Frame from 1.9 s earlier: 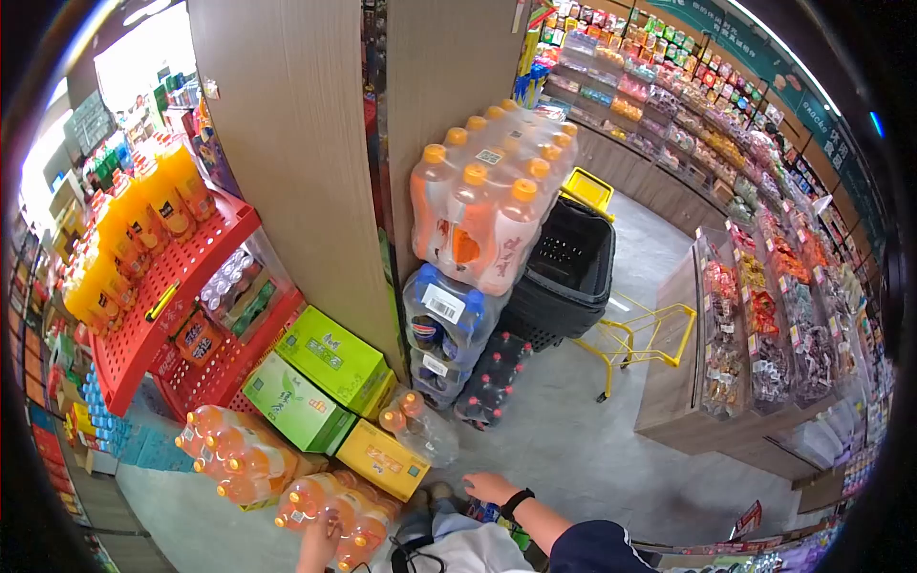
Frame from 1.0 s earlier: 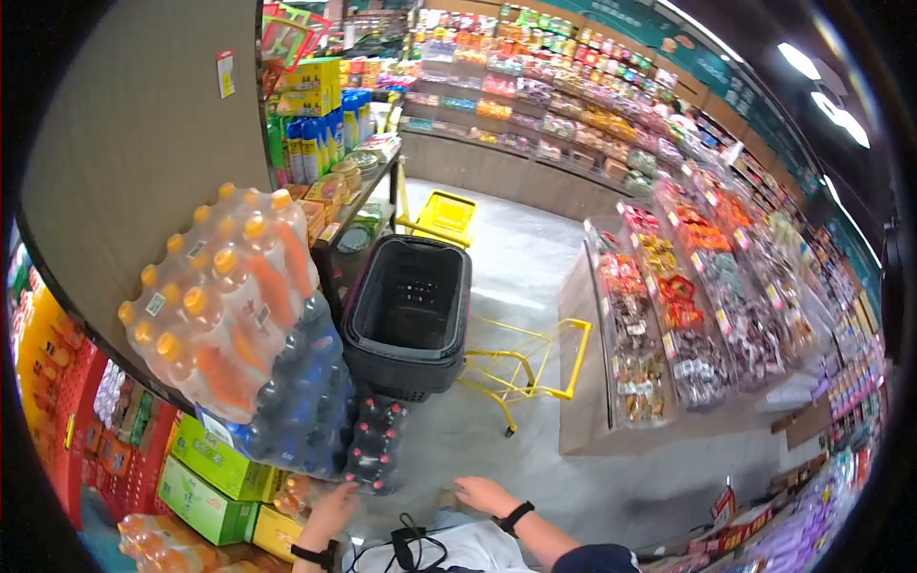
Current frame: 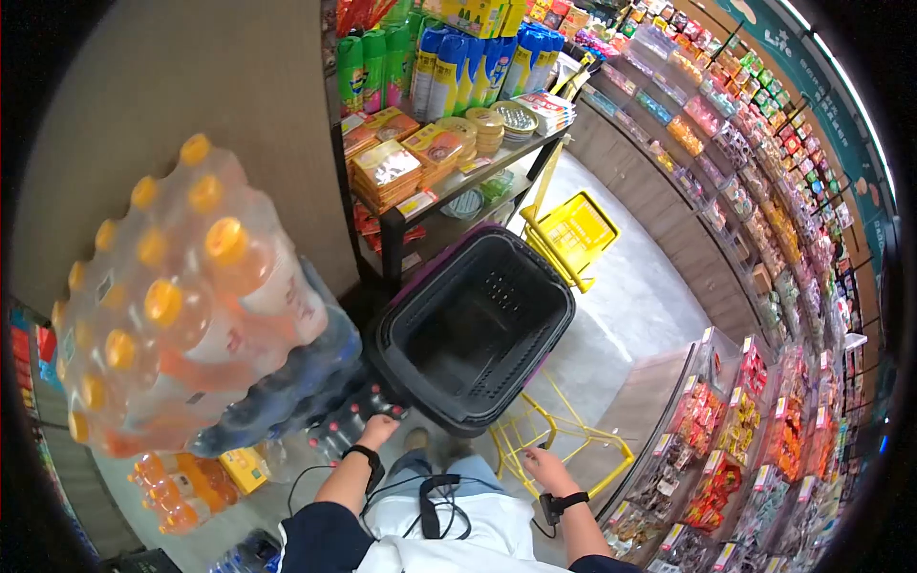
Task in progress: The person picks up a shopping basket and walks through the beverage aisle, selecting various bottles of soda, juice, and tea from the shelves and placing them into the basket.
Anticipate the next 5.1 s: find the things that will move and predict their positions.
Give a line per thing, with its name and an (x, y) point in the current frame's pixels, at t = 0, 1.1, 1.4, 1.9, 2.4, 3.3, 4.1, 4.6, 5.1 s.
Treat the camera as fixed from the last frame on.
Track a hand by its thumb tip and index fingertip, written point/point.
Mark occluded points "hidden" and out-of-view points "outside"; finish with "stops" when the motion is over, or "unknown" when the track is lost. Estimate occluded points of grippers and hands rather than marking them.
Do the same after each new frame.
black plastic shopping basket: (473, 327) (472, 327) (476, 323) (484, 315) (512, 426) outside hidden hidden hidden
left hand: (398, 425)/(394, 426) (440, 389)/(413, 397) (440, 392)/(409, 399) (435, 399)/(394, 403) (423, 540)/(379, 534) unknown
right hand: (524, 462)/(524, 449) (544, 285)/(550, 271) (552, 277)/(557, 265) (591, 262)/(591, 250) (697, 350)/(706, 339) outside (125, 518)/(102, 484) unknown

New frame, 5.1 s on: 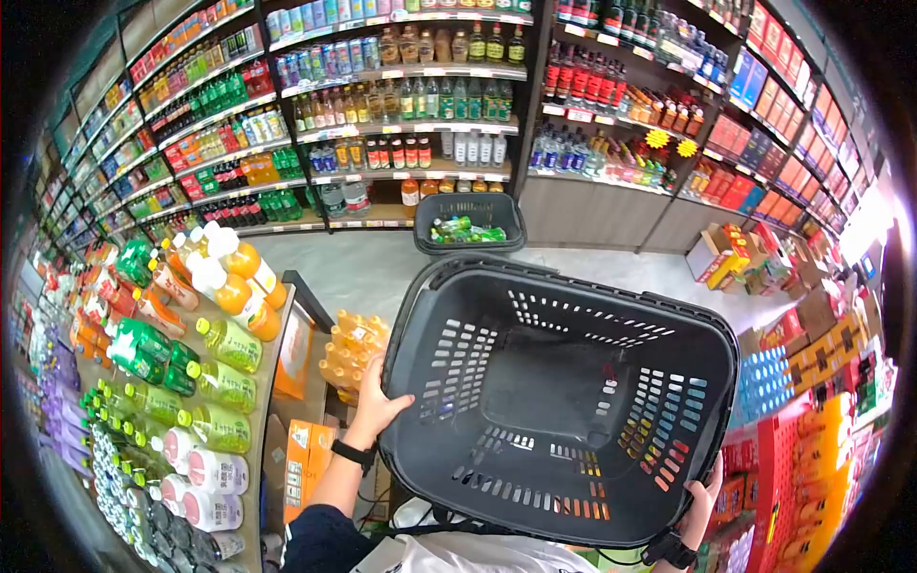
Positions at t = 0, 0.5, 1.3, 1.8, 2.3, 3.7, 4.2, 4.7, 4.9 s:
black plastic shopping basket: (556, 398) (543, 306) (472, 205) (355, 183) (324, 225) (305, 246) (275, 208) stops
left hand: (411, 398)/(392, 356) (456, 273)/(443, 269) (431, 232)/(442, 255) (343, 164)/(348, 173) (317, 203)/(323, 207) (299, 243)/(297, 248) (253, 214)/(254, 219) (210, 90)/(217, 89) (193, 100)/(195, 103)
right hand: (692, 487)/(714, 448) (643, 270)/(641, 258) (494, 144)/(506, 125) (375, 131)/(386, 120) (339, 180)/(352, 174) (313, 220)/(325, 217) (273, 174)/(271, 174) (251, 76)/(246, 80) (234, 86)/(231, 90)

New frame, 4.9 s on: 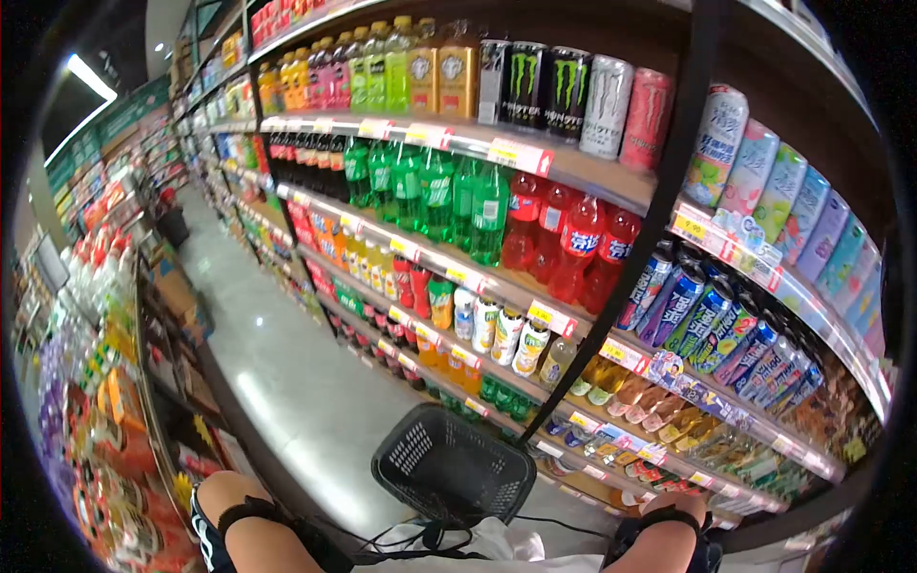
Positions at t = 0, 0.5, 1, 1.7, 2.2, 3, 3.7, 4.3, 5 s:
red Fanta bottle with blue cap: (576, 245) (576, 245) (579, 241) (583, 234) (594, 236) (579, 234) (555, 258) (463, 451) (459, 497)
left hand: outside (348, 467)/(383, 466) (585, 233)/(568, 189) (594, 231)/(572, 199) (586, 226)/(564, 198) (583, 224)/(561, 193) (571, 262)/(541, 217) (480, 456)/(483, 432) (467, 512)/(468, 497)
right hand: outside (465, 481)/(449, 442) (565, 270)/(597, 235) (564, 249)/(600, 227) (569, 250)/(598, 234) (569, 243)/(591, 225) (557, 264)/(577, 235) (482, 449)/(477, 446) (463, 498)/(466, 497)

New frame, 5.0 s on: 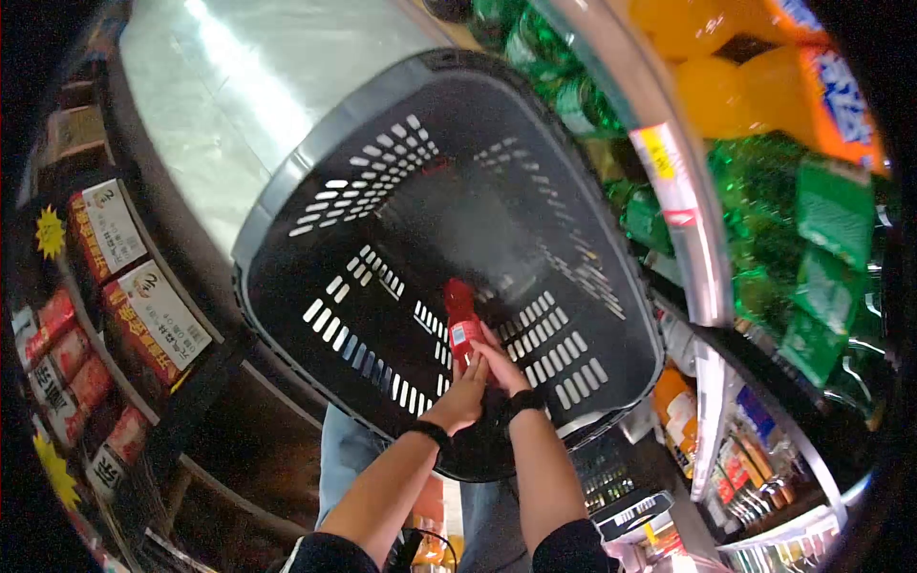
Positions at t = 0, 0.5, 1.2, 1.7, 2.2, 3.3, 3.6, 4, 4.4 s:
red Fanta bottle with blue cap: (464, 329) (463, 335) (442, 285) hidden hidden hidden hidden (440, 281) (440, 281)
left hand: (472, 402)/(485, 356) (475, 392)/(491, 380) (473, 354)/(466, 354) outside unknown
right hand: (473, 341)/(477, 321) (463, 367)/(467, 343) (460, 337)/(466, 315) outside unknown

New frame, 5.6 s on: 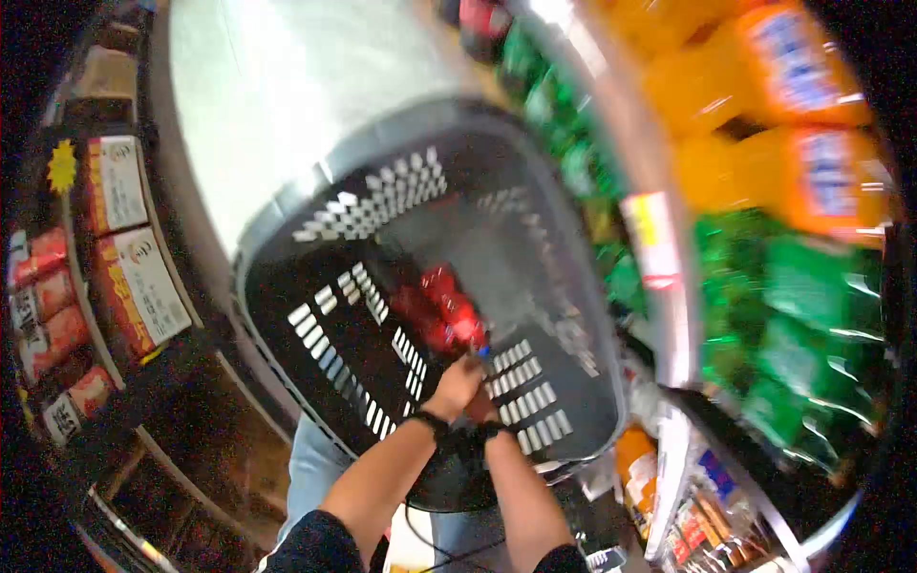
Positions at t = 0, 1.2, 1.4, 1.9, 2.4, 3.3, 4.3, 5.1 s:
red Fanta bottle with blue cap: hidden hidden hidden hidden hidden (493, 375) (495, 311) (495, 311)

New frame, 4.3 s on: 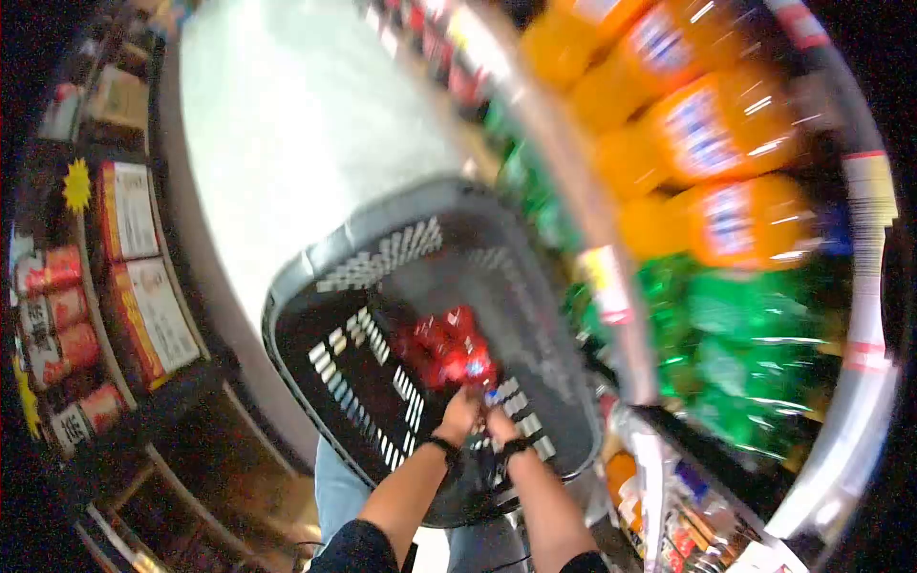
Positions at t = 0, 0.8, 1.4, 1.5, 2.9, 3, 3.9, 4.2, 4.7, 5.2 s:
green Sprite bottle with yellow cap: hidden hidden hidden hidden hidden hidden hidden hidden outside (471, 401)

